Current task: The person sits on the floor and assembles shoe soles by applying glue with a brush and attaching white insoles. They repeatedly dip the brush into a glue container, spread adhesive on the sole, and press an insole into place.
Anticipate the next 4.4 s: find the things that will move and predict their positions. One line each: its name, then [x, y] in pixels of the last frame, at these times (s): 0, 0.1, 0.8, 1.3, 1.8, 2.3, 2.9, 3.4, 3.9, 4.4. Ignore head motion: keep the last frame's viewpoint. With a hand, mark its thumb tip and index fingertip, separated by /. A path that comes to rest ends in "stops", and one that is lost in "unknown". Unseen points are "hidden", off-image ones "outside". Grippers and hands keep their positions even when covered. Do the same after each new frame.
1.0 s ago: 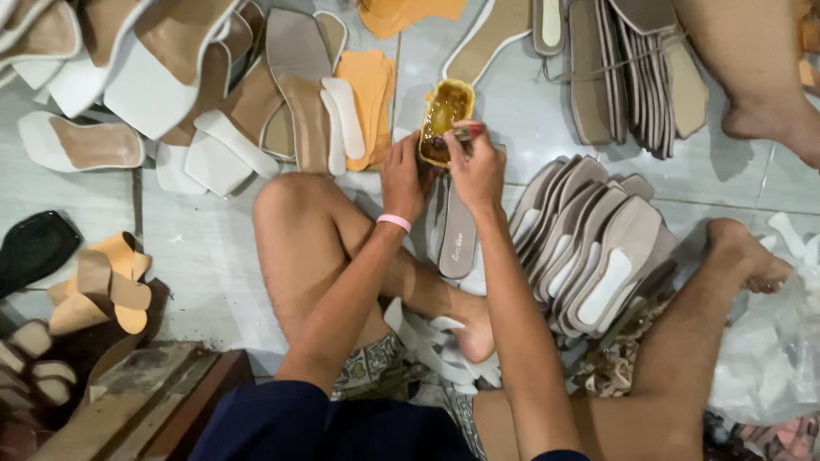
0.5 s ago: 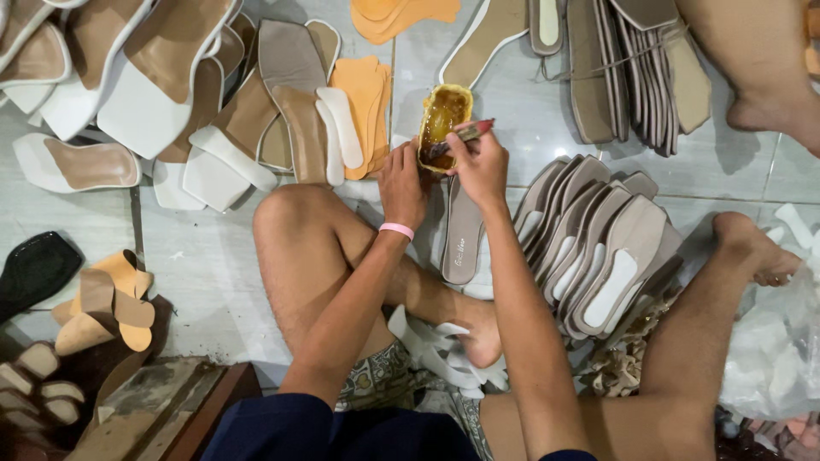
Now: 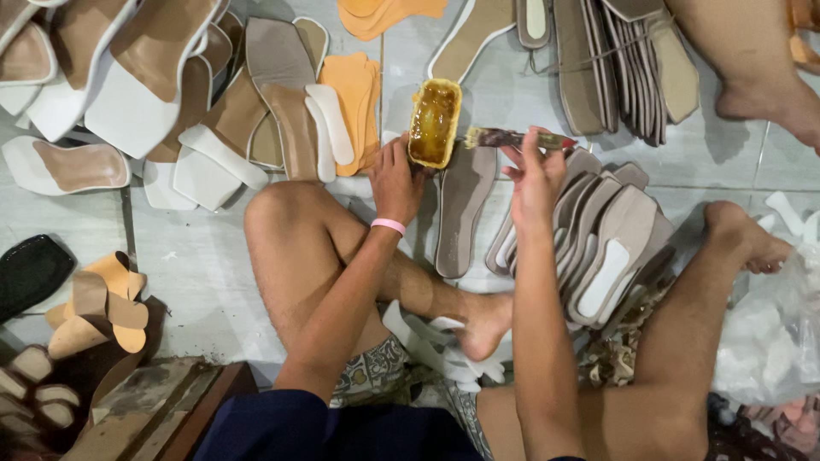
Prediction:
red-handled glue brush: [518, 140] [533, 154] [446, 108] [444, 115] [481, 133] [534, 199] [501, 227] [473, 262] [501, 237] [478, 240]
left hand: [425, 168]/[406, 127] [432, 169]/[406, 128] [434, 167]/[404, 117] [433, 167]/[405, 114] [435, 171]/[406, 118] [427, 184]/[417, 168] [449, 209]/[460, 183] [446, 202]/[460, 179] stops
right hand: [533, 134]/[534, 127] [546, 150]/[546, 143] [436, 100]/[445, 91] [433, 104]/[442, 98] [484, 122]/[487, 117] [537, 199]/[541, 189] [492, 227]/[499, 216] [475, 264]/[473, 246] [495, 238]/[497, 231] [471, 241]/[476, 230]

